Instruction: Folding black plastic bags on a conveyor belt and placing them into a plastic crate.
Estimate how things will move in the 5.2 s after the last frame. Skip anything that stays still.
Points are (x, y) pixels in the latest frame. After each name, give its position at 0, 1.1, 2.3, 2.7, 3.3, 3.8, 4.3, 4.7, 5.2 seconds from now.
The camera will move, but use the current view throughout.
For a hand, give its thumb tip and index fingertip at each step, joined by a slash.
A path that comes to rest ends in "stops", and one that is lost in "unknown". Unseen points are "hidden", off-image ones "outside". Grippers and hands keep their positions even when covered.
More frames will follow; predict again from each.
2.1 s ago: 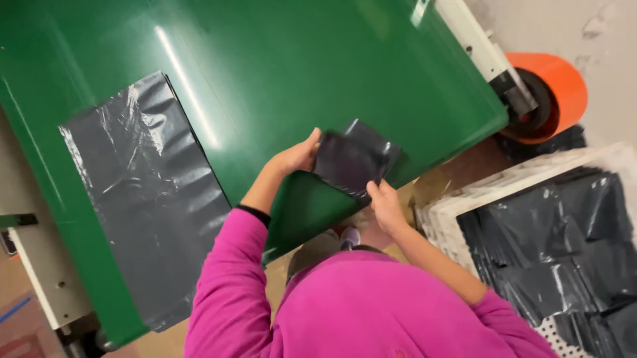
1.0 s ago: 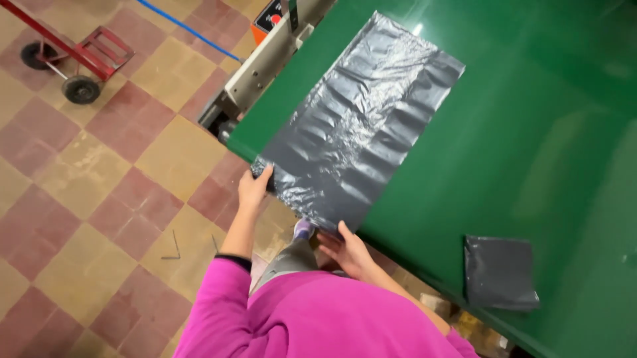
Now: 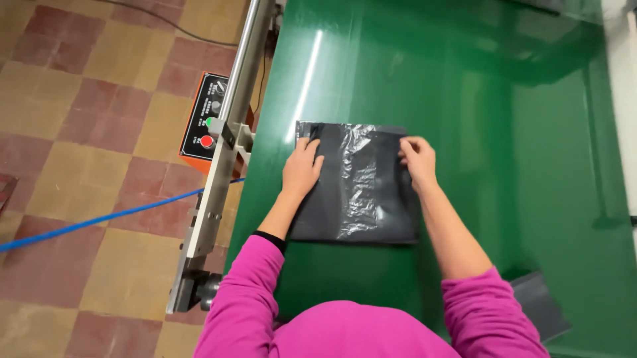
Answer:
black plastic bag: (355, 184) (355, 179) (395, 235) (397, 230) (546, 304) (518, 290) outside outside outside
left hand: (323, 158)/(318, 141) (324, 154)/(337, 159) (378, 238)/(374, 237) (400, 226)/(387, 207) (556, 293)/(540, 279) (540, 289)/(535, 274) outside outside outside
right hand: (403, 141)/(401, 140) (388, 139)/(393, 126) (377, 281)/(373, 268) (410, 252)/(404, 244) (589, 337)/(624, 347) (564, 333)/(623, 342) outside outside outside

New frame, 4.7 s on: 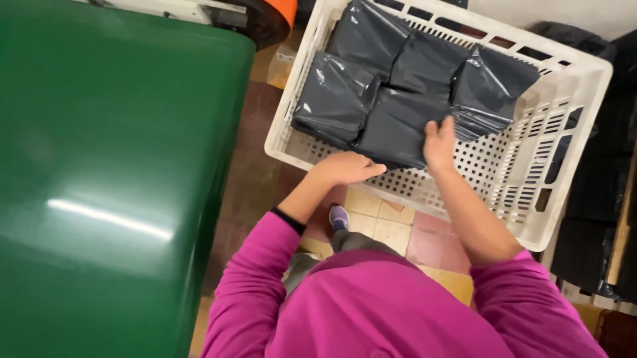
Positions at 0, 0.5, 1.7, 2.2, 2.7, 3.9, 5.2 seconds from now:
black plastic bag: hidden (48, 116) (90, 189) (88, 205) (20, 236) (37, 199) (81, 226)
left hand: (384, 165)/(368, 169) (382, 158)/(375, 163) (170, 262)/(131, 249) (164, 289)/(118, 255) (50, 301)/(29, 289) (36, 202)/(46, 197) (79, 226)/(109, 232)
right hand: (434, 121)/(438, 110) (370, 131)/(367, 108) (221, 184)/(213, 191) (218, 184)/(211, 183) (160, 158)/(157, 165) (36, 145)/(23, 140) (145, 242)/(133, 243)

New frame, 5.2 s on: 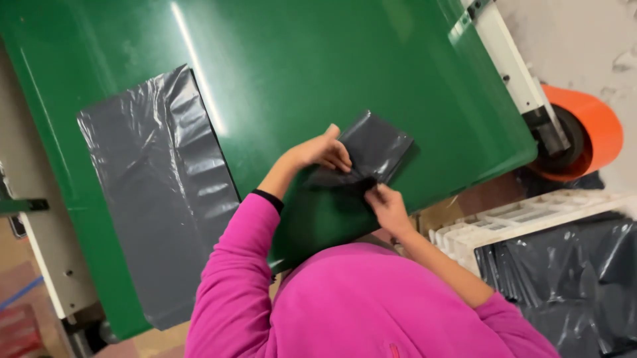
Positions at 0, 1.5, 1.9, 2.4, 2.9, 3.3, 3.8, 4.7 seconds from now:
black plastic bag: (365, 154) (332, 172) (332, 172) (332, 172) (332, 172) (332, 172) (332, 172) hidden
black plastic bag: (157, 194) (159, 240) (138, 217) (156, 189) (147, 197) (152, 210) (209, 195) (360, 159)
left hand: (343, 141)/(347, 164) (140, 332)/(142, 327) (23, 276)/(38, 264) (91, 180)/(70, 167) (67, 199)/(119, 185) (119, 249)/(89, 224) (175, 187)/(192, 209) (329, 148)/(320, 139)
right hand: (364, 201)/(354, 191) (254, 280)/(259, 254) (227, 159)/(211, 174) (171, 134)/(161, 105) (166, 167)/(153, 160) (211, 214)/(200, 209) (212, 235)/(206, 224) (377, 165)/(396, 150)

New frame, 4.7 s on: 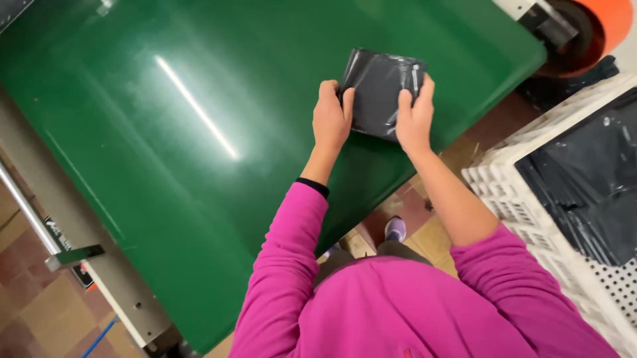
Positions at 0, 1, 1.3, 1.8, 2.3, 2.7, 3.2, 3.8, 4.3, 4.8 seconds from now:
black plastic bag: (383, 93) outside outside (614, 241) hidden hidden hidden hidden hidden hidden
black plastic bag: hidden hidden hidden outside outside (405, 112) (369, 142) (341, 124) (343, 128) (356, 148)
left hand: (351, 90)/(339, 87) outside (612, 208)/(634, 187) (459, 190)/(456, 171) (408, 187)/(390, 158) (413, 193)/(415, 189) (319, 160)/(313, 168) (293, 114)/(289, 127) (295, 122)/(277, 114) (271, 143)/(314, 133)
right hand: (403, 90)/(416, 71) outside outside (616, 260)/(615, 267) (440, 195)/(430, 178) (444, 172)/(439, 158) (444, 129)/(444, 109) (385, 73)/(395, 48) (364, 84)/(366, 65) (379, 109)/(379, 105)

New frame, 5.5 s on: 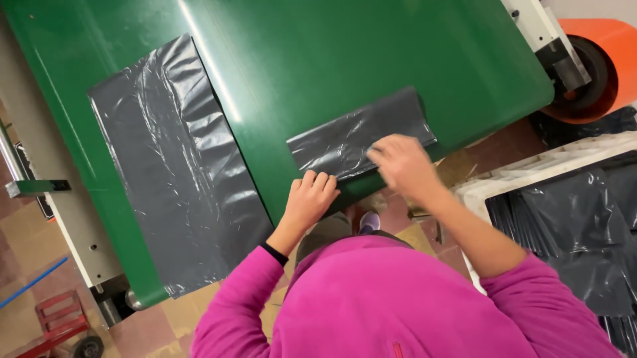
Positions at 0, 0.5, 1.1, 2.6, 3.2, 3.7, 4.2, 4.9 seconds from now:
black plastic bag: (358, 136) (372, 127) (365, 139) stops
black plastic bag: (177, 164) (177, 164) (177, 164) (208, 166) (197, 170) (184, 174) (221, 171) (231, 165)
left hand: (335, 191)/(329, 180) (340, 109)/(348, 130) (288, 217)/(256, 194) (100, 144)/(101, 145) (98, 174)/(146, 161) (120, 224)/(84, 209) (178, 229)/(180, 222) (195, 167)/(179, 163)
right hand: (380, 169)/(370, 154) (385, 161)/(383, 157) (322, 208)/(322, 193) (179, 119)/(162, 95) (153, 139)/(147, 135) (194, 184)/(178, 181) (195, 236)/(176, 225) (241, 185)/(245, 179)

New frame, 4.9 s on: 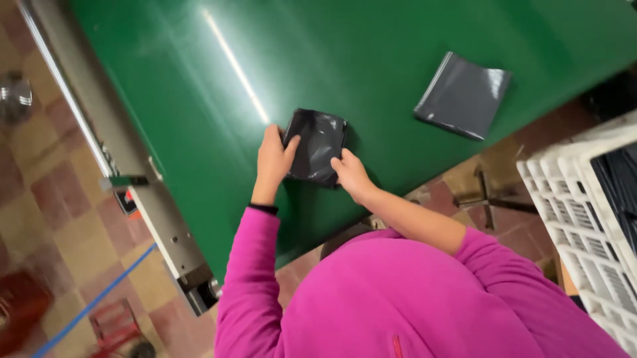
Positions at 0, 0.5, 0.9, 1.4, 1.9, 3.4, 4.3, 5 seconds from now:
black plastic bag: (316, 146) (456, 90) (453, 98) outside outside hidden hidden hidden
black plastic bag: hidden hidden hidden hidden hidden (370, 35) (366, 89) (366, 96)
left hand: (298, 139)/(282, 138) (436, 76)/(416, 64) (437, 84)/(415, 73) outside (512, 174)/(517, 161) (405, 182)/(392, 139) (304, 66)/(299, 65) (331, 85)/(315, 68)
right hand: (334, 160)/(335, 155) (479, 95)/(508, 71) (468, 106)/(507, 74) outside outside (452, 156)/(451, 146) (410, 45)/(412, 37) (388, 50)/(390, 35)

